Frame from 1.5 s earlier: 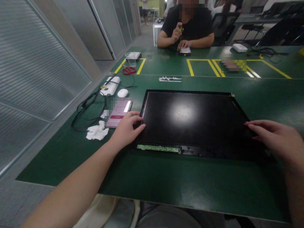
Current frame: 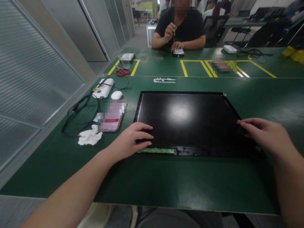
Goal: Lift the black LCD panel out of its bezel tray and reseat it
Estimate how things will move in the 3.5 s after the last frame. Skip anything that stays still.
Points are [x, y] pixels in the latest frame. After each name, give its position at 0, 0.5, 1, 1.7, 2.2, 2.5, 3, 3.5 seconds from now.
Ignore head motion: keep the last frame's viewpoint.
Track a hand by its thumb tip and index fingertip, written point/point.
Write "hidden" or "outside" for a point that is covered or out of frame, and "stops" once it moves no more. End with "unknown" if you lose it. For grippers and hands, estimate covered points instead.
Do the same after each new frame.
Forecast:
left hand: [150, 142]/[154, 140] [150, 140]/[155, 135] [143, 131]/[141, 117] [141, 126]/[139, 113] [134, 121]/[129, 112] [134, 122]/[128, 112] [136, 119]/[134, 109] unknown

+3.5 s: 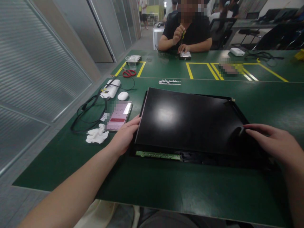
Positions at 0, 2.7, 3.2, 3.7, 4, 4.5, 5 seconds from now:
black LCD panel: [193, 122] hidden hidden hidden [286, 107] stops

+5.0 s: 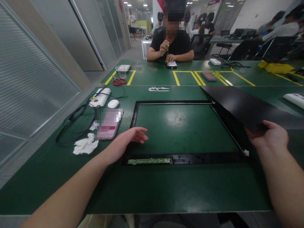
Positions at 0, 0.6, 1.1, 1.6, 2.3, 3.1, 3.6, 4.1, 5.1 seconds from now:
black LCD panel: [251, 106] [251, 100] [214, 111] [197, 118] [172, 121] [170, 123] [171, 124] [174, 125] [179, 125]
left hand: [135, 129]/[146, 133] [133, 124]/[141, 126] [121, 118]/[134, 119] [133, 124]/[138, 119] [120, 123]/[123, 117] [125, 128]/[124, 120] [129, 128]/[126, 122] [134, 130]/[131, 123] [139, 131]/[136, 126]
right hand: [259, 124]/[264, 119] [272, 123]/[281, 119] [264, 124]/[266, 111] [253, 129]/[255, 124] [237, 125]/[227, 119] [236, 125]/[232, 119] [234, 125]/[231, 120] [234, 126]/[233, 122] [229, 129]/[227, 128]

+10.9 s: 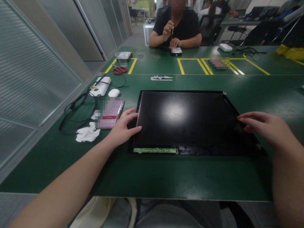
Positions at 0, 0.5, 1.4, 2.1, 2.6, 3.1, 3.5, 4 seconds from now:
left hand: [141, 127]/[141, 116] [141, 128]/[141, 116] [142, 126]/[142, 117] [142, 126]/[142, 117] [141, 127]/[141, 113] [141, 127]/[142, 114] [146, 136]/[151, 124] [146, 143]/[153, 136]
right hand: [238, 120]/[238, 119] [239, 119]/[239, 119] [239, 119]/[238, 119] [239, 120]/[239, 119] [238, 119]/[237, 119] [243, 117]/[241, 116] [234, 120]/[231, 118] [233, 121]/[230, 118]

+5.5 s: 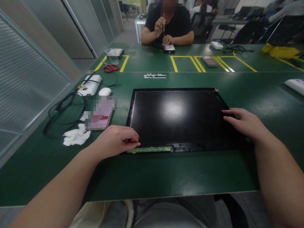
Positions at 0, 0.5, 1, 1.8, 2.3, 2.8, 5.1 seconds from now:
black LCD panel: [180, 117] [180, 117] [180, 117] [180, 117] [178, 113] [173, 115] [180, 87]
left hand: [139, 142]/[135, 145] [138, 142]/[135, 145] [132, 123]/[134, 119] [130, 125]/[134, 114] [128, 119]/[122, 107] [132, 118]/[122, 107] [117, 115]/[106, 92]
right hand: [224, 117]/[221, 113] [224, 117]/[221, 113] [223, 117]/[221, 112] [223, 118]/[221, 113] [223, 117]/[221, 114] [222, 117]/[220, 114] [247, 107]/[246, 93]

